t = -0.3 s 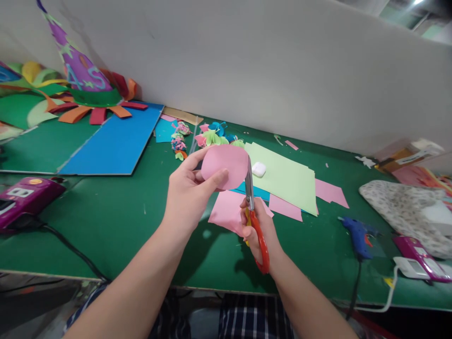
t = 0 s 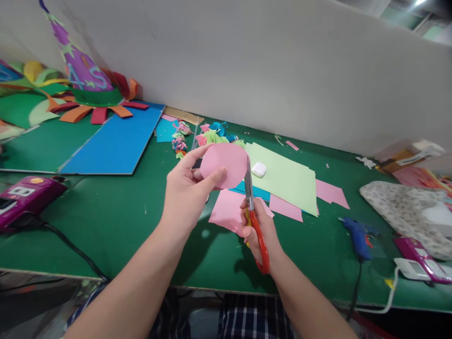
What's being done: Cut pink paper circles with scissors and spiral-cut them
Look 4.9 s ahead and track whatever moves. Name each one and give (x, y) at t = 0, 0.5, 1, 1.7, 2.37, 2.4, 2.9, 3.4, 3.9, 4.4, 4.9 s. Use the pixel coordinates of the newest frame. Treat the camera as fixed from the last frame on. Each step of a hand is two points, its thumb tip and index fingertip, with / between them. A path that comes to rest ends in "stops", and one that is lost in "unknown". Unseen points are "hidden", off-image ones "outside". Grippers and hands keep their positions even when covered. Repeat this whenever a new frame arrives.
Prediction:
pink paper circle: (224, 166) (219, 163) (224, 165) (232, 173) (226, 170) (226, 170) (220, 168) (226, 174) (226, 173) (228, 176) (223, 174)
left hand: (227, 168)/(213, 147) (220, 165)/(206, 142) (222, 168)/(209, 144) (230, 176)/(220, 151) (223, 169)/(211, 145) (222, 168)/(210, 144) (217, 166)/(204, 140) (221, 171)/(213, 147) (221, 171)/(214, 146) (224, 173)/(218, 148) (218, 169)/(209, 143)
right hand: (246, 231)/(240, 210) (242, 233)/(239, 213) (249, 244)/(236, 204) (254, 236)/(242, 205) (250, 236)/(241, 210) (250, 236)/(241, 210) (247, 238)/(238, 211) unknown

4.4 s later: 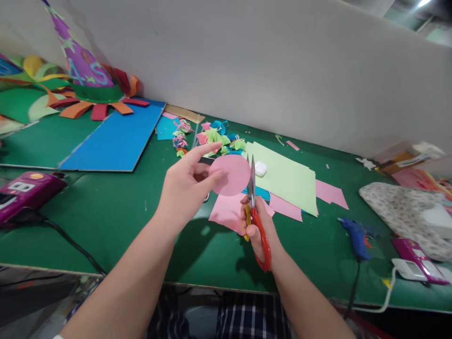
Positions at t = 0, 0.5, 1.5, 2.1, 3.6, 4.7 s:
pink paper circle: (230, 174) (225, 173) (218, 169) (222, 176) (219, 170) (214, 165)
left hand: (226, 171)/(219, 146) (220, 167)/(211, 142) (227, 173)/(215, 142) (227, 184)/(224, 146) (228, 177)/(215, 138) (221, 171)/(204, 136)
right hand: (253, 233)/(240, 204) (250, 237)/(239, 208) (242, 234)/(237, 211) (249, 239)/(236, 206) (248, 234)/(239, 212) (242, 233)/(239, 214)

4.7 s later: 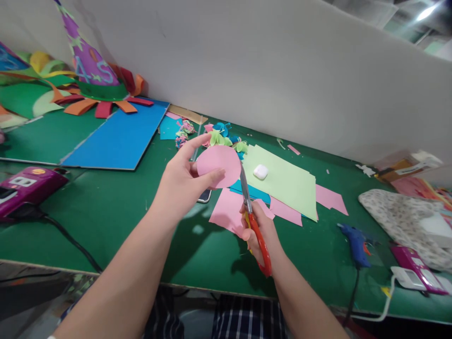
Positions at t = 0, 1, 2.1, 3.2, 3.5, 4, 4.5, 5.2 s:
scissors with red and yellow handles: (250, 214) (273, 201) (283, 200) (262, 211) stops
pink paper circle: (218, 167) (238, 201) (247, 194) (242, 178) (240, 175) stops
left hand: (225, 173)/(209, 137) (239, 201)/(241, 172) (254, 190)/(242, 192) (253, 186)/(235, 162) (250, 184)/(235, 163) (252, 187)/(238, 164) (252, 185)/(238, 163) (249, 183)/(234, 159)
right hand: (244, 236)/(241, 217) (250, 208)/(259, 199) (263, 198)/(271, 194) (258, 235)/(243, 196) (258, 230)/(244, 196) (253, 226)/(244, 200) (257, 223)/(245, 203) (256, 222)/(245, 205)

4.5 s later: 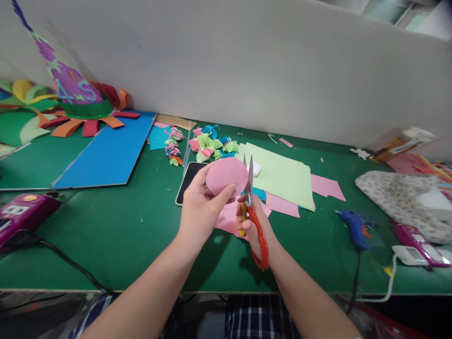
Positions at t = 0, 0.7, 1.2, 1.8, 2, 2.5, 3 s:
pink paper circle: (227, 177) (225, 175) (224, 173) (222, 172) (222, 171) stops
left hand: (237, 185)/(222, 165) (234, 183)/(218, 161) (231, 182)/(214, 160) (228, 180)/(210, 156) (227, 179)/(208, 155) (225, 176)/(206, 153) (223, 175)/(203, 152)

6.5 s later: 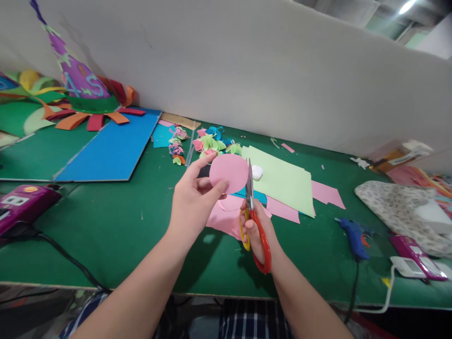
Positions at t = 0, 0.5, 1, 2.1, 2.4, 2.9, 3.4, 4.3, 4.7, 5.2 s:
scissors with red and yellow handles: hidden hidden (251, 212) (249, 215) (255, 211) (274, 206) (254, 211) (250, 214) stops
pink paper circle: (229, 173) (227, 172) (225, 171) (218, 167) (223, 173) (242, 199) (228, 178) (227, 180) (232, 185) (228, 183)
left hand: (229, 179)/(215, 156) (227, 178)/(211, 154) (224, 176)/(209, 152) (215, 171)/(197, 146) (220, 175)/(206, 149) (250, 207)/(247, 187) (243, 184)/(234, 183) (241, 184)/(233, 185) (248, 189)/(242, 191) (243, 186)/(236, 189)

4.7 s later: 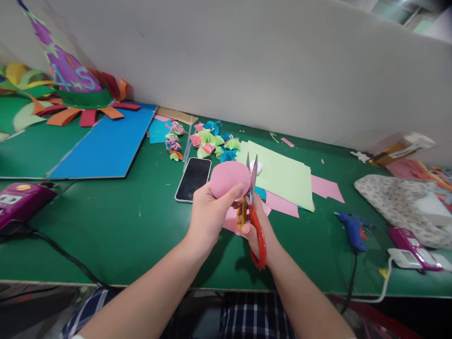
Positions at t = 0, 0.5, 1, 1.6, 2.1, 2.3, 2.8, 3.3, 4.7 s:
pink paper circle: (230, 180) (226, 178) (227, 178) (225, 178) (225, 177) (224, 176) (225, 176) (224, 176) (222, 170)
left hand: (246, 184)/(240, 186) (242, 181)/(235, 184) (242, 182)/(236, 183) (241, 180)/(234, 182) (240, 179)/(234, 181) (239, 179)/(233, 181) (240, 179)/(232, 179) (240, 179)/(232, 177) (234, 175)/(225, 170)
right hand: (235, 228)/(235, 195) (245, 233)/(233, 197) (244, 228)/(235, 200) (234, 227)/(234, 200) (238, 229)/(234, 201) (228, 231)/(234, 200) (232, 225)/(233, 204) (241, 223)/(234, 206) (242, 223)/(236, 208)

